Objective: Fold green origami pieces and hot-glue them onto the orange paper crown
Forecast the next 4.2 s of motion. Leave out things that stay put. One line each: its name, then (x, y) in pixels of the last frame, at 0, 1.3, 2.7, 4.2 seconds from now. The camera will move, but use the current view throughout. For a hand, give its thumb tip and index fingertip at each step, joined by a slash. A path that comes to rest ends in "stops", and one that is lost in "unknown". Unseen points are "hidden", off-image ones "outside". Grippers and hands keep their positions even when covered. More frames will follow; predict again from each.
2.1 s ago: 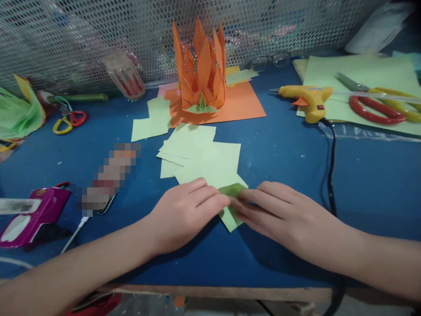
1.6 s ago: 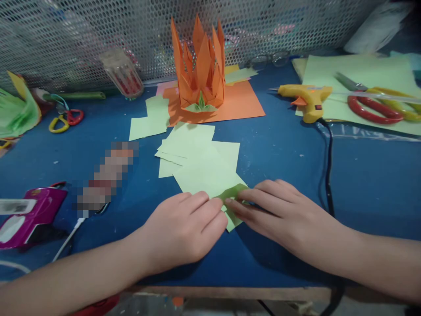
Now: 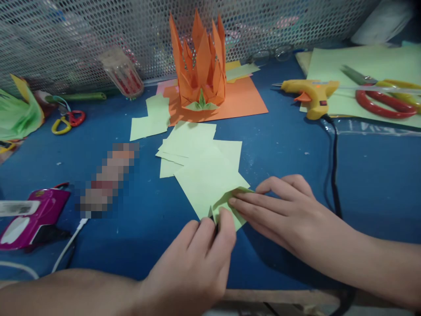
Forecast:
folded green origami piece: (228, 209) (227, 209) (228, 209) (248, 218)
left hand: (222, 240)/(229, 221) (212, 244)/(225, 221) (215, 231)/(218, 219) (234, 247)/(241, 232)
right hand: (247, 214)/(232, 203) (251, 207)/(234, 195) (248, 204)/(247, 185) (270, 209)/(268, 218)

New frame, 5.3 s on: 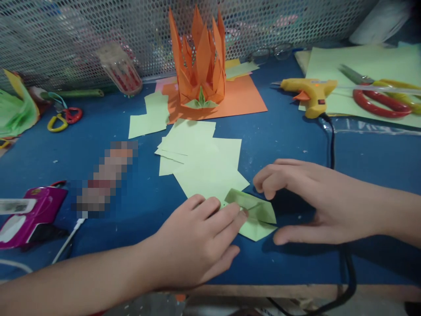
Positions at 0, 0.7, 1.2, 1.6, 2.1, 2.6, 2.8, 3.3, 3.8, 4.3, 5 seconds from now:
folded green origami piece: (250, 215) (231, 195) (230, 196) (231, 195) (232, 197) (231, 199) (231, 199) (235, 200) (237, 198) (233, 199) (230, 201)
left hand: (238, 245)/(244, 216) (229, 216)/(229, 209) (230, 217)/(237, 202) (228, 216)/(238, 204) (229, 218)/(236, 210) (226, 214)/(241, 206) (228, 217)/(240, 207) (230, 226)/(244, 212) (229, 214)/(237, 206) (228, 206)/(231, 183) (217, 189)/(227, 187)
right hand: (273, 237)/(269, 206) (251, 200)/(238, 179) (250, 201)/(235, 184) (249, 202)/(234, 187) (251, 204)/(235, 187) (253, 205)/(237, 193) (251, 212)/(237, 194) (254, 188)/(237, 186) (260, 185)/(248, 185) (251, 207)/(241, 203) (245, 205)/(236, 196)

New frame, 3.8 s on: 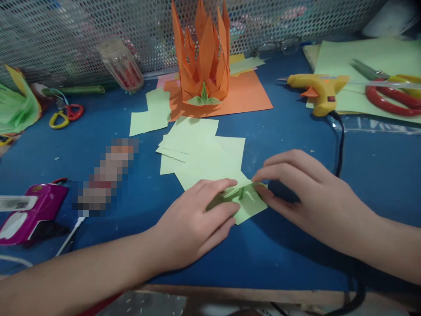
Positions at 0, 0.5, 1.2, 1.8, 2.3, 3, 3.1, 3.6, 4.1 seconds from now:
left hand: (231, 216)/(239, 208) (230, 208)/(234, 183) (219, 189)/(229, 188) (220, 196)/(229, 196) (224, 197)/(226, 199) (225, 203)/(227, 198) (225, 208)/(228, 201) (220, 204)/(222, 201) (219, 198)/(220, 199)
right hand: (264, 186)/(251, 185) (254, 209)/(244, 205) (248, 207)/(239, 197) (249, 208)/(238, 198) (254, 208)/(238, 203) (252, 213)/(237, 205) (252, 213)/(239, 206) (253, 215)/(237, 204) (253, 213)/(235, 201)

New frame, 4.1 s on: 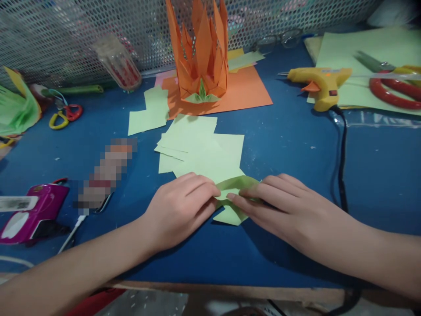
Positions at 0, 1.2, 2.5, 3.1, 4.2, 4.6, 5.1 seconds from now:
left hand: (217, 197)/(218, 198) (219, 200)/(217, 201) (211, 211)/(219, 197) (211, 212)/(221, 199) (220, 224)/(232, 207) (226, 230)/(229, 215) (228, 234)/(230, 217)
right hand: (250, 211)/(233, 200) (251, 210)/(236, 204) (245, 216)/(232, 197) (246, 216)/(232, 196) (244, 209)/(234, 193) (260, 193)/(237, 184) (265, 197)/(238, 194)

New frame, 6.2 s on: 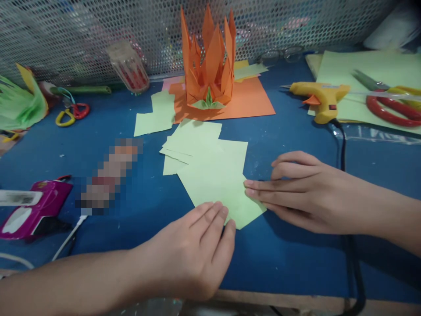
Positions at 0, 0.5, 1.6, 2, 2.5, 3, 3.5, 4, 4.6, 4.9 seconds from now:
left hand: (229, 246)/(233, 227) (230, 238)/(221, 235) (229, 208)/(235, 187) (231, 210)/(233, 195) (228, 202)/(228, 206) (231, 214)/(228, 210) (227, 224)/(220, 223) (229, 212)/(229, 208) (227, 212)/(228, 209) (224, 218)/(228, 211)
right hand: (267, 202)/(247, 195) (265, 215)/(254, 198) (252, 201)/(241, 188) (248, 202)/(244, 193) (254, 198)/(249, 201) (274, 208)/(254, 209) (272, 204)/(252, 204) (266, 194)/(259, 196) (289, 202)/(257, 206) (280, 204)/(262, 206)

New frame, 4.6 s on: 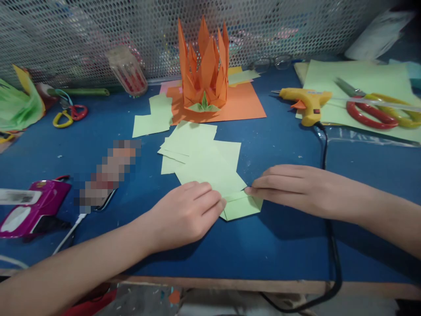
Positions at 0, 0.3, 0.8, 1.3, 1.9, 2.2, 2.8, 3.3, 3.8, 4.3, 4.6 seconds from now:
folded green origami piece: (234, 205) (234, 204) (235, 204) (235, 200) (235, 200) (235, 200) (235, 201) (232, 201) (239, 199) (252, 178) (257, 187)
left hand: (220, 205)/(222, 203) (218, 210)/(222, 205) (232, 220)/(231, 203) (229, 208)/(229, 212) (229, 211)/(229, 207) (228, 216)/(226, 207) (229, 219)/(229, 211) (225, 219)/(228, 210) (228, 211)/(232, 205) (241, 191)/(228, 166) (266, 192)/(252, 186)
right hand: (275, 194)/(248, 200) (268, 197)/(252, 200) (258, 210)/(248, 205) (251, 202)/(249, 209) (246, 195)/(247, 201) (246, 195)/(248, 202) (246, 195)/(246, 202) (250, 191)/(241, 199) (254, 206)/(244, 204) (259, 181)/(258, 194) (259, 194)/(254, 190)

